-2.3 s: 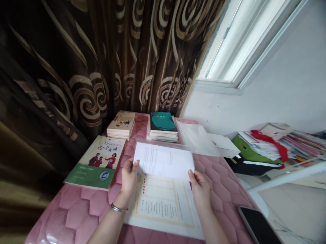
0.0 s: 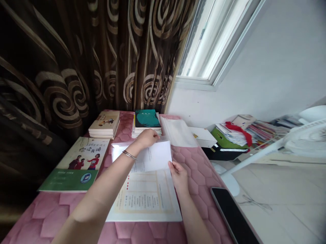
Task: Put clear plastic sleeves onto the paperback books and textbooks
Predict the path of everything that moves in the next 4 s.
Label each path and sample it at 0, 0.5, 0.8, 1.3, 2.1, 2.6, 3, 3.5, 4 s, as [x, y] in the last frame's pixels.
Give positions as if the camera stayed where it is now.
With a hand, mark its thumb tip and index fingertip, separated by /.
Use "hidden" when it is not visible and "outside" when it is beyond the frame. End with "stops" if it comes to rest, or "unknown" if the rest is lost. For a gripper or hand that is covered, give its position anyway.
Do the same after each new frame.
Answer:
clear plastic book sleeve: [152, 146] [153, 146] [153, 149] [152, 148] [148, 148] [149, 148] [147, 148] [145, 144] [147, 142]
left hand: [158, 138]/[159, 141] [166, 136]/[167, 139] [168, 138]/[169, 140] [165, 138]/[166, 140] [156, 142]/[154, 146] unknown
right hand: [169, 163]/[167, 164] [170, 160]/[169, 162] [170, 160]/[169, 164] [170, 160]/[168, 163] [167, 163]/[167, 169] [167, 164]/[170, 171] [168, 164]/[169, 168] [169, 164]/[168, 165] [170, 164]/[170, 166]

